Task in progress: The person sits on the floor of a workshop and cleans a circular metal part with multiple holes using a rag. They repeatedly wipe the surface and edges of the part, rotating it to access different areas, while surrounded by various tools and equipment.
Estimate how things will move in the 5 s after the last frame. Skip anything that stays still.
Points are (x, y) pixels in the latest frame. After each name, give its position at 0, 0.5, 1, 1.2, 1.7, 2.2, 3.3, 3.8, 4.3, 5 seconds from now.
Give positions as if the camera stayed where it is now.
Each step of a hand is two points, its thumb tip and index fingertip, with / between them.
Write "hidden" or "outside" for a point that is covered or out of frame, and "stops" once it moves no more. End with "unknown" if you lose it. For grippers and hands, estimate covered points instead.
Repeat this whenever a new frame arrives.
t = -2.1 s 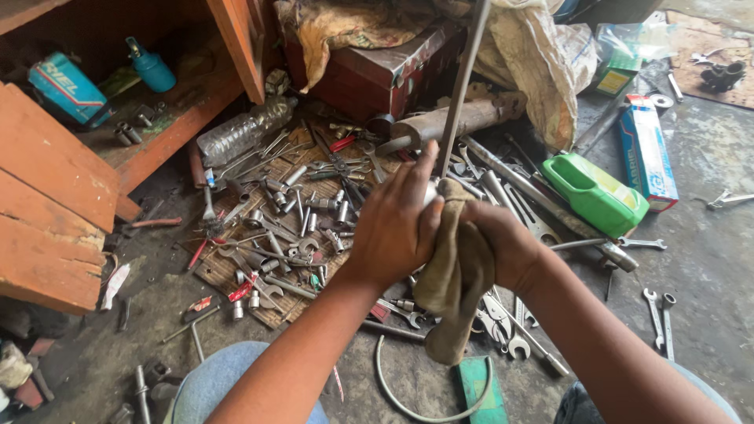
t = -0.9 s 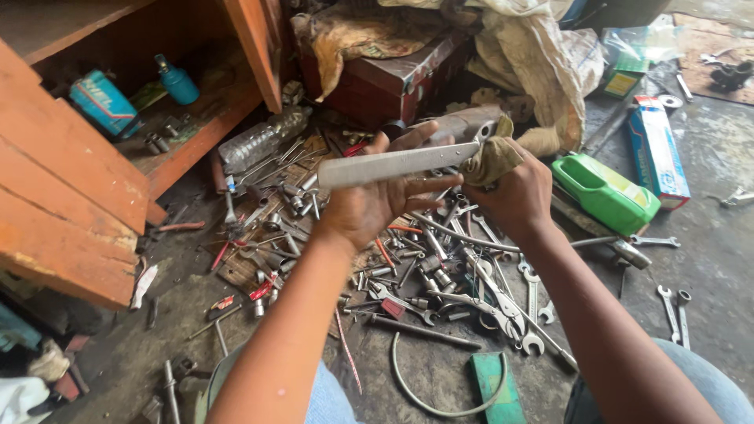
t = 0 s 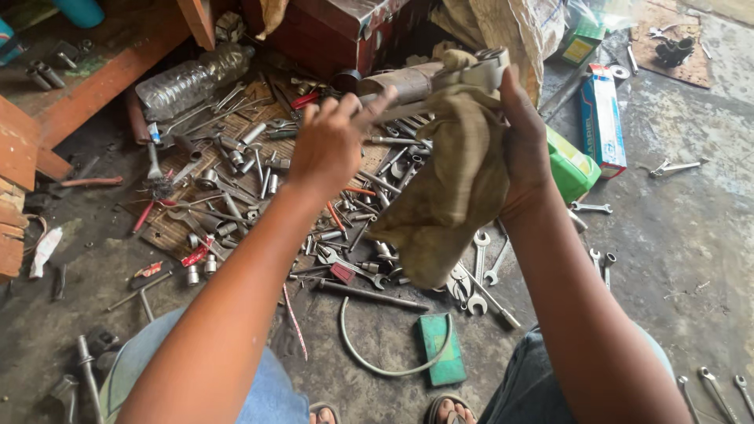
metal holed disc tool with long flat handle: (430, 104) (368, 229) (335, 162) (319, 142) (312, 129) (309, 148) (311, 155) (338, 163) (346, 170) (308, 190)
dirty olive-brown rag: (454, 183) (418, 279) (420, 262) (407, 266) (358, 248) (355, 214) (346, 254) (370, 218) (399, 259) (424, 179)
left hand: (359, 121)/(395, 85) (395, 177)/(396, 198) (315, 108)/(310, 114) (306, 98)/(294, 96) (278, 84)/(281, 68) (289, 97)/(304, 105) (275, 110)/(284, 112) (293, 81)/(314, 99) (295, 79)/(318, 93) (258, 82)/(287, 103)
right hand: (515, 78)/(457, 80) (384, 271)/(382, 260) (377, 230)/(378, 233) (376, 203)/(376, 230) (363, 204)/(357, 185) (363, 235)/(337, 215) (353, 207)/(346, 214) (359, 225)/(348, 208) (385, 234)/(371, 213) (447, 136)/(442, 130)

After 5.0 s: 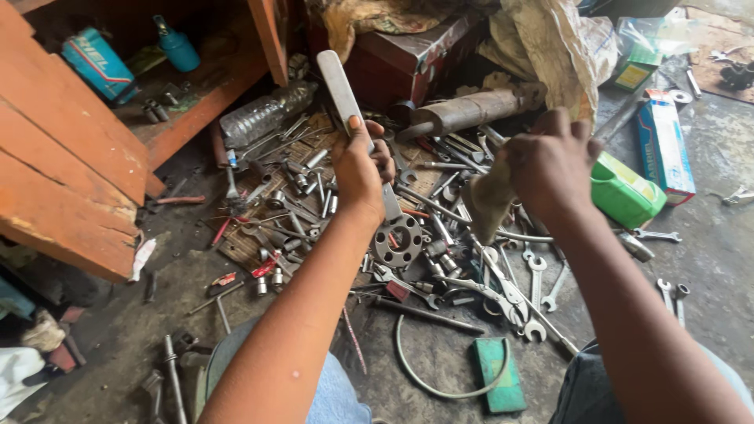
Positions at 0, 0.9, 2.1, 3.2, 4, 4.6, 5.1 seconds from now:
metal holed disc tool with long flat handle: (389, 206) (363, 198) (366, 187) (423, 185) (406, 193) (411, 194) (416, 205)
dirty olive-brown rag: (491, 198) (411, 212) (394, 234) (458, 252) (470, 218) (479, 263) (457, 242)
left hand: (353, 115)/(374, 132) (308, 115)/(334, 126) (308, 126)/(333, 132) (389, 136)/(408, 143) (386, 137)/(396, 152) (382, 142)/(392, 155) (388, 148)/(397, 162)
right hand: (514, 158)/(510, 153) (422, 165)/(412, 182) (413, 196)/(398, 204) (476, 182)/(466, 200) (492, 178)/(489, 175) (455, 206)/(446, 189) (439, 221)/(439, 211)

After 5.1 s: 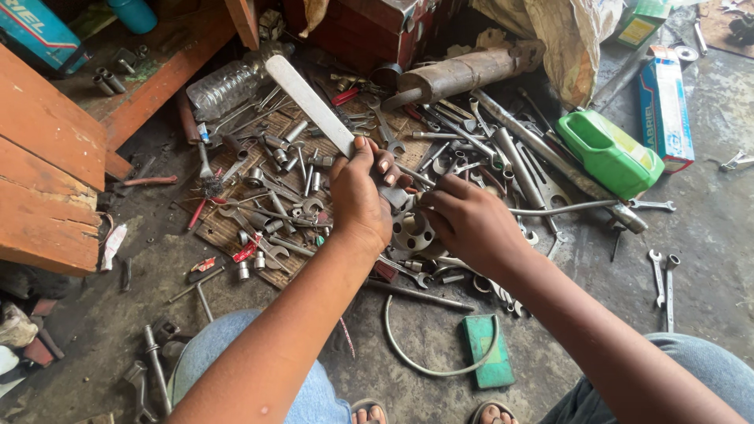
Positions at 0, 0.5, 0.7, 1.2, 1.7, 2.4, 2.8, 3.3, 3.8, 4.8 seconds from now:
metal holed disc tool with long flat handle: (395, 200) (396, 204) (409, 207) (420, 194) (466, 159) (436, 182) (403, 153) (404, 151) (419, 163) (419, 165)
dirty olive-brown rag: (441, 241) (451, 247) (447, 264) (440, 286) (534, 162) (439, 257) (479, 214) (429, 241) (482, 221) (456, 232)
left hand: (361, 134)/(373, 152) (361, 130)/(378, 154) (370, 122)/(375, 163) (387, 172)/(390, 192) (388, 174)/(469, 226) (448, 209)/(452, 195) (412, 173)/(407, 191) (418, 168)/(414, 176) (430, 180)/(421, 207) (430, 192)/(416, 189)
right hand: (421, 218)/(421, 206) (440, 195)/(435, 199) (448, 184)/(440, 187) (440, 193)/(433, 208) (565, 100)/(576, 107) (495, 119)/(502, 116) (462, 135)/(460, 134) (442, 165)/(443, 154) (474, 135)/(471, 129) (457, 146)/(461, 139)

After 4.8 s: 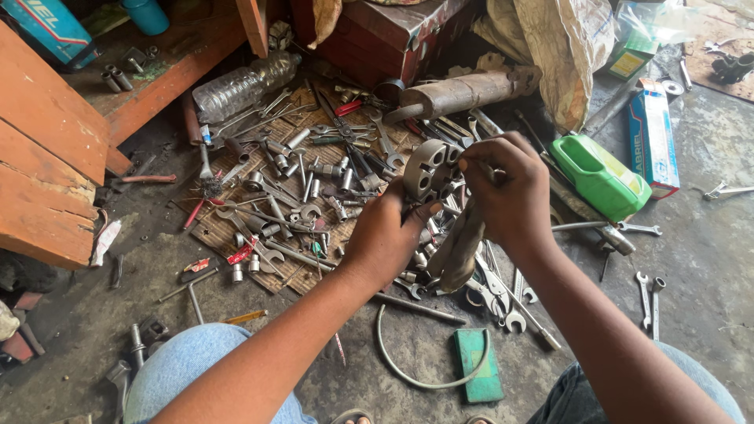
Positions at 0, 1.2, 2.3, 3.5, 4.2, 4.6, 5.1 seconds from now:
dirty olive-brown rag: (459, 245) (440, 252) (442, 244) (451, 243) (462, 238) (480, 239) (463, 250)
left hand: (436, 206)/(422, 202) (435, 207)/(424, 203) (436, 206)/(424, 199) (432, 192)/(416, 226) (442, 195)/(430, 216) (447, 204)/(430, 202) (449, 212)/(426, 206)
right hand: (464, 163)/(468, 157) (460, 170)/(462, 166) (458, 173)/(461, 169) (490, 157)/(481, 157) (495, 149)/(490, 149) (487, 157)/(484, 156) (484, 159)/(481, 159)

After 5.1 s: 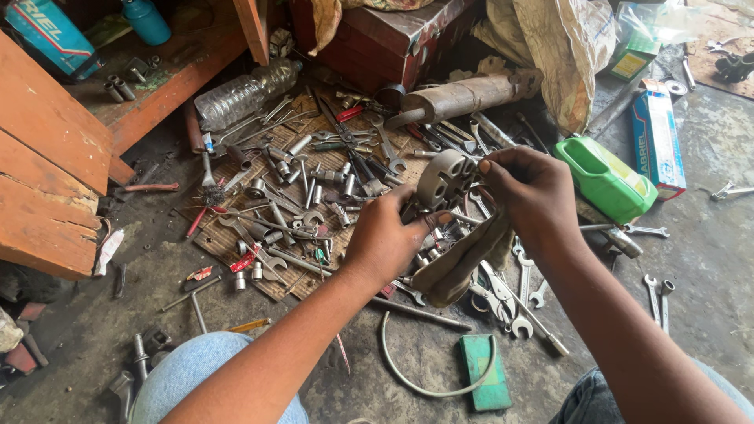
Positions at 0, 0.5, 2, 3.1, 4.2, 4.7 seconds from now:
metal holed disc tool with long flat handle: (441, 188) (434, 186) (437, 185) (439, 185) (433, 185) (422, 182)
dirty olive-brown rag: (465, 257) (465, 253) (467, 253) (470, 257) (468, 265) (480, 236)
left hand: (450, 219)/(427, 213) (447, 213)/(428, 212) (449, 213)/(430, 209) (447, 214)/(431, 210) (445, 211)/(425, 215) (430, 192)/(419, 220)
right hand: (484, 165)/(481, 165) (466, 176)/(470, 165) (471, 175)/(475, 166) (468, 177)/(470, 169) (487, 188)/(463, 172) (501, 159)/(501, 150)

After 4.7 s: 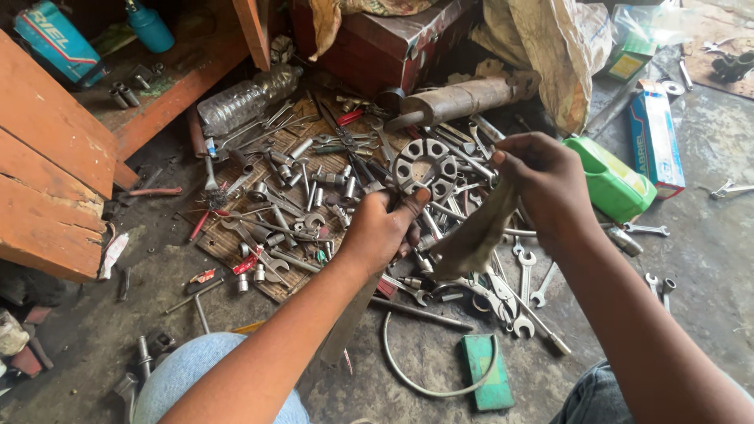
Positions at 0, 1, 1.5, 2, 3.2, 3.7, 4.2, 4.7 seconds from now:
metal holed disc tool with long flat handle: (419, 180) (441, 186) (446, 191) (435, 186) (441, 191) (422, 188) stops
dirty olive-brown rag: (478, 233) (458, 250) (461, 237) (457, 248) (456, 245) (441, 235) (444, 246) (438, 243)
left hand: (428, 190)/(418, 218) (458, 211)/(440, 209) (449, 217)/(431, 216) (448, 212)/(429, 211) (442, 218)/(430, 212) (434, 214)/(417, 218) (432, 219)/(413, 215) (432, 213)/(414, 213)
right hand: (497, 157)/(497, 149) (466, 180)/(469, 169) (482, 169)/(487, 164) (471, 180)/(470, 171) (468, 178)/(472, 173) (446, 184)/(447, 169) (449, 179)/(451, 180) (450, 180)/(447, 166)

